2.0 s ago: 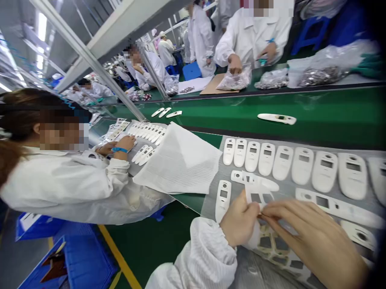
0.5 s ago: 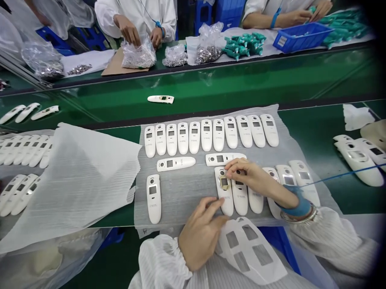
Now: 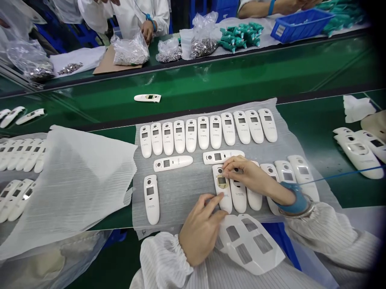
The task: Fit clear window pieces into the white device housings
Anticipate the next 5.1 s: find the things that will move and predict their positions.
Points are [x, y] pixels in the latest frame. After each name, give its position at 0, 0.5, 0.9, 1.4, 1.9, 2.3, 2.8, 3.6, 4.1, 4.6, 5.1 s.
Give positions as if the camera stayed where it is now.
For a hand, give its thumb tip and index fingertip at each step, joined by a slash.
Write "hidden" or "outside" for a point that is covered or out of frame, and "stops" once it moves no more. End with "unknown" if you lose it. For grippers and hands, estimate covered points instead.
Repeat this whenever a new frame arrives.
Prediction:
white backing sheet of window pieces: [247, 242] [247, 240] [244, 232] [235, 217] [230, 220] [177, 205] [177, 209] [190, 204] [195, 197] [199, 192] [199, 189]
white device housing: [223, 189] [223, 189] [223, 189] [223, 189] [223, 189] [222, 194] [209, 91] [165, 97] stops
clear window piece with tan edge: [222, 181] [224, 180] [224, 180] [226, 179] [225, 180] [219, 186] [209, 87] [165, 93] stops
left hand: [213, 221]/[229, 216] [213, 219]/[227, 215] [213, 214]/[225, 210] [213, 201]/[216, 200] [209, 207]/[217, 207] [155, 194]/[162, 195] [154, 195]/[161, 194] [163, 175]/[177, 171] [196, 185]/[195, 199] [198, 184]/[195, 194] [201, 189]/[200, 195]
right hand: [222, 173]/[225, 178] [222, 173]/[225, 178] [223, 172]/[225, 177] [226, 174]/[224, 176] [230, 186]/[224, 183] [219, 195]/[220, 190] [206, 88]/[211, 89] [200, 190]/[199, 188] [202, 190]/[200, 186] [210, 193]/[200, 190] [222, 221]/[220, 223]

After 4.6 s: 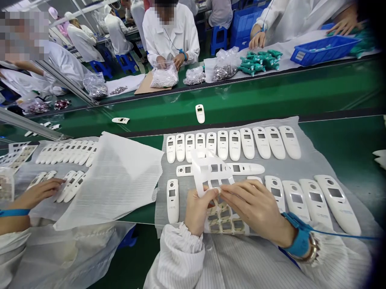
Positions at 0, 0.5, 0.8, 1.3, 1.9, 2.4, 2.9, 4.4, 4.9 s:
white backing sheet of window pieces: [220, 197] [219, 194] [248, 239] [259, 243] [257, 241] [258, 242] [262, 235] [210, 214] [208, 213]
white device housing: [256, 184] [256, 184] [256, 184] [256, 184] [256, 184] [256, 184] [256, 184] [249, 160] [221, 104]
clear window piece with tan edge: hidden [235, 216] [272, 188] [270, 187] [270, 187] [269, 187] [270, 187] hidden [222, 101]
left hand: [218, 189]/[216, 198] [221, 194]/[219, 200] [255, 262]/[267, 265] [266, 273]/[265, 261] [262, 270]/[266, 259] [262, 269]/[267, 260] [265, 261]/[272, 246] [219, 229]/[223, 212] unknown
right hand: [230, 198]/[221, 194] [243, 223]/[241, 224] [273, 184]/[274, 191] [266, 184]/[265, 190] [265, 184]/[264, 189] [263, 184]/[262, 189] [263, 184]/[264, 189] [236, 149]/[243, 153] [217, 117]/[218, 112]

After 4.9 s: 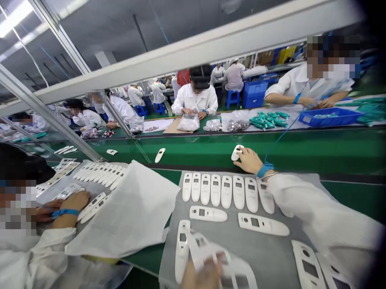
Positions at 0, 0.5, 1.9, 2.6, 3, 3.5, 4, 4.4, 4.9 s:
white backing sheet of window pieces: [228, 277] [229, 267] outside outside outside outside stops
white device housing: [238, 153] [146, 167] stops
clear window piece with tan edge: [238, 151] [148, 166] stops
clear window piece with tan edge: hidden hidden [203, 276] outside [182, 236] stops
right hand: [234, 163]/[235, 158] [227, 272]/[222, 226] [203, 272]/[205, 270] [199, 286]/[193, 283] [187, 227]/[189, 235] stops

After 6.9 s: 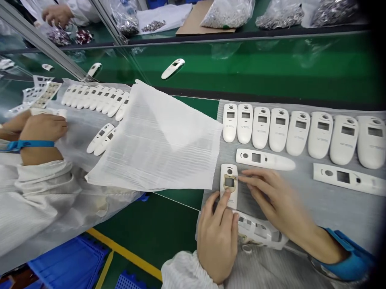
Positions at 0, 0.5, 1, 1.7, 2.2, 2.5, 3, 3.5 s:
right hand: [252, 187]/[238, 177] [250, 185]/[236, 176] [241, 185]/[227, 176] [248, 187]/[236, 179] [238, 182]/[241, 181] [237, 183]/[241, 180] [236, 179]/[239, 175] [236, 182]/[240, 178]

